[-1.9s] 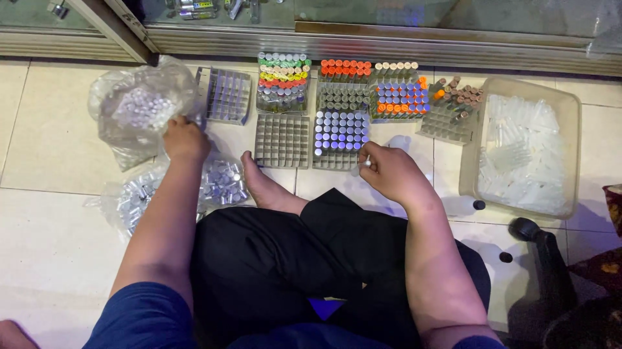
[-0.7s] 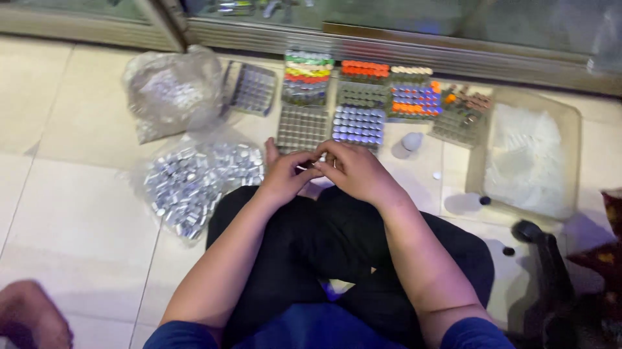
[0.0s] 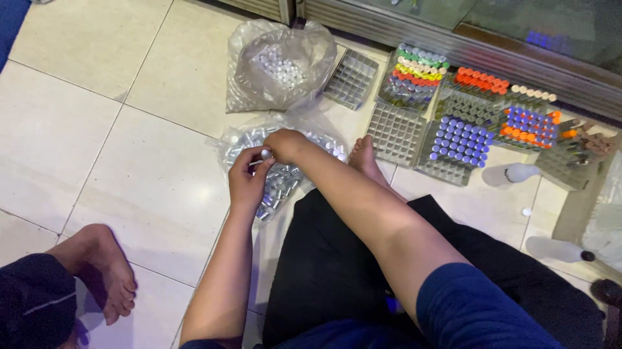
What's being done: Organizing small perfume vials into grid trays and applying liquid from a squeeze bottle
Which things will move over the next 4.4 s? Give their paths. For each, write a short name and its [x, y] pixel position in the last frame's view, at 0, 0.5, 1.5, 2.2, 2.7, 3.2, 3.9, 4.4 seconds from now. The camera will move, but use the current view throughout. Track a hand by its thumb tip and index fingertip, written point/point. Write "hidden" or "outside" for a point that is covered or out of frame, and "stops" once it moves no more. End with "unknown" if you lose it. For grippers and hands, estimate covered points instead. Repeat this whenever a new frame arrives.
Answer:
small glass vial with white roller top: [263, 157] [272, 158] [485, 173] [496, 194] [481, 191] [484, 192] [488, 197] [474, 196]
silver metal vial cap: hidden hidden [538, 200] [524, 198] [508, 193] hidden hidden hidden
left hand: [273, 159]/[269, 148] [284, 158]/[278, 149] [488, 181]/[494, 172] [498, 199]/[502, 191] [492, 200]/[494, 185] [493, 203]/[494, 187] [497, 211]/[499, 201] [474, 207]/[479, 200]
right hand: [272, 153]/[267, 154] [266, 157]/[271, 151] [543, 193]/[525, 190] [518, 198]/[521, 189] [521, 201]/[521, 196] [511, 192]/[513, 210] [500, 194]/[512, 206] [491, 193]/[491, 208]

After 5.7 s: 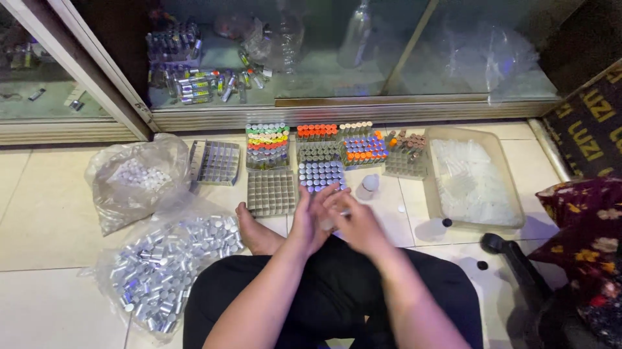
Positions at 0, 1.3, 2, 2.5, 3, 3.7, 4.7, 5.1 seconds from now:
small glass vial with white roller top: [329, 221] [326, 216] [416, 182] [364, 202] [321, 218] [413, 174] hidden hidden
left hand: [299, 183]/[340, 183] [311, 179]/[344, 190] [287, 171]/[307, 172] [297, 170]/[330, 171] [299, 177]/[336, 180] [276, 167]/[306, 164] [299, 179]/[335, 184] [319, 183]/[338, 185]
right hand: [335, 209]/[338, 209] [325, 209]/[324, 202] [398, 180]/[402, 182] [364, 195]/[367, 193] [326, 210]/[323, 206] [386, 179]/[390, 179] [319, 210]/[317, 203] [324, 210]/[329, 210]

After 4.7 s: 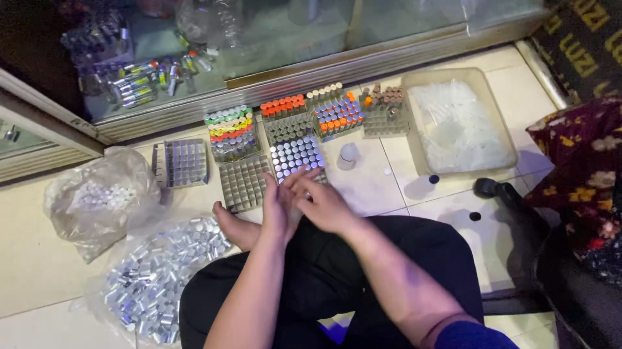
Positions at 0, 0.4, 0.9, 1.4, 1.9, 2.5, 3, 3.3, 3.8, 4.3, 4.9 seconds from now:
small glass vial with white roller top: hidden hidden [309, 220] [343, 183] [359, 166] [326, 191] [300, 212] [305, 211] [312, 211] [320, 210] [380, 152]
silver metal vial cap: hidden hidden hidden [358, 174] [379, 160] hidden hidden hidden hidden hidden [402, 157]
left hand: [265, 173]/[307, 169] [289, 172]/[311, 168] [269, 174]/[309, 170] [254, 169]/[291, 164] [230, 165]/[267, 155] [257, 169]/[309, 163] [260, 170]/[306, 167] [242, 168]/[280, 157] [269, 173]/[306, 166] [266, 177]/[303, 172] [237, 170]/[278, 160]
right hand: [294, 201]/[291, 194] [298, 201]/[304, 199] [311, 207]/[311, 206] [342, 184]/[340, 184] [352, 169]/[354, 166] [293, 200]/[298, 200] [303, 197]/[307, 197] [345, 177]/[338, 176] [297, 203]/[296, 199] [316, 205]/[311, 199] [361, 167]/[358, 165]

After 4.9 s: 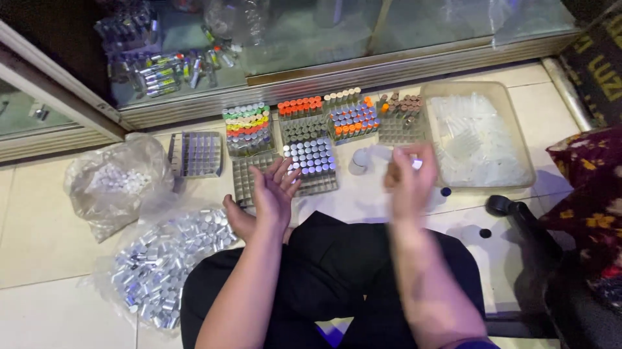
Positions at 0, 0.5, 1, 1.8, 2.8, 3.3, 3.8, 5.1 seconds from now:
small glass vial with white roller top: [394, 157] hidden hidden hidden [357, 185] [381, 164] hidden hidden
silver metal vial cap: [416, 164] hidden hidden hidden [375, 181] [407, 170] hidden hidden
left hand: [252, 166]/[292, 158] [265, 165]/[301, 163] [285, 168]/[325, 179] [278, 174]/[316, 170] [251, 166]/[295, 158] [255, 163]/[290, 158] [258, 162]/[291, 159] [282, 171]/[325, 171]
right hand: [374, 171]/[371, 169] [356, 181]/[359, 180] [314, 201]/[318, 199] [306, 203]/[305, 199] [355, 183]/[351, 186] [369, 174]/[365, 169] [320, 194]/[322, 192] [307, 203]/[309, 200]

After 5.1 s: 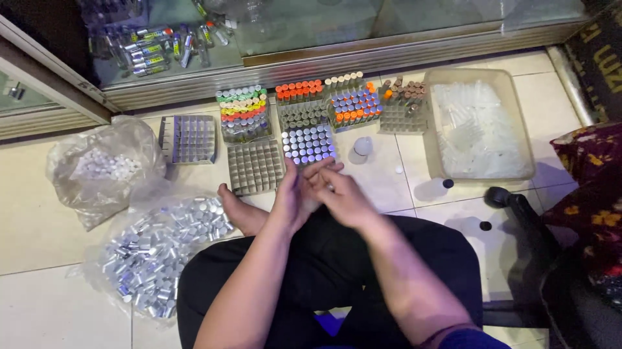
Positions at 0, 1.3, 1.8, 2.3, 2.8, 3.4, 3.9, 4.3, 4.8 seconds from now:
small glass vial with white roller top: hidden [347, 184] [397, 157] [351, 179] [312, 199] [335, 158] [300, 169] [294, 173] [300, 170]
silver metal vial cap: hidden [358, 175] [419, 157] hidden hidden [348, 152] [298, 165] [291, 169] [299, 167]
left hand: [285, 156]/[329, 157] [264, 152]/[305, 150] [244, 150]/[282, 141] [260, 149]/[301, 144] [282, 154]/[322, 154] [272, 147]/[279, 149] [261, 147]/[254, 141] [262, 147]/[254, 140] [308, 154]/[314, 170]
right hand: [310, 191]/[312, 187] [339, 183]/[339, 179] [388, 164]/[382, 157] [321, 178]/[328, 178] [313, 184]/[315, 181] [334, 161]/[332, 155] [299, 172]/[296, 166] [299, 177]/[294, 165] [377, 179]/[380, 190]

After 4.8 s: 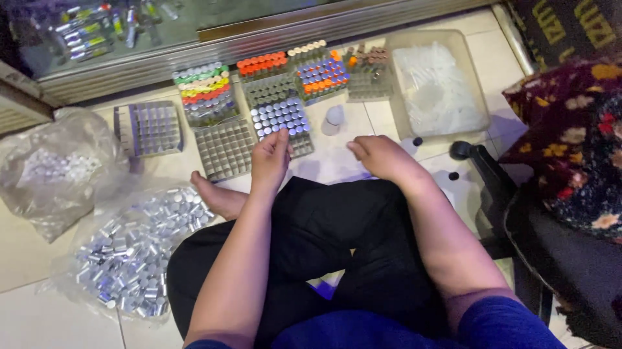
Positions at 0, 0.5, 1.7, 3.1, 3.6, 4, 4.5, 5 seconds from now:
empty clear glass vial: hidden hidden [357, 141] [285, 134] [292, 135] stops
translucent plastic squeeze bottle: [333, 117] [333, 117] [333, 117] [338, 109] [316, 119] stops
left hand: [282, 130]/[291, 146] [352, 151]/[357, 144] [361, 146]/[361, 145] [296, 127]/[297, 130] [304, 129]/[304, 135] stops
right hand: [353, 146]/[357, 157] [419, 106]/[415, 99] [361, 126]/[369, 131] [325, 120]/[333, 101] [311, 132]/[307, 102] [315, 133]/[304, 104] [318, 128]/[304, 103] [319, 125]/[304, 103]

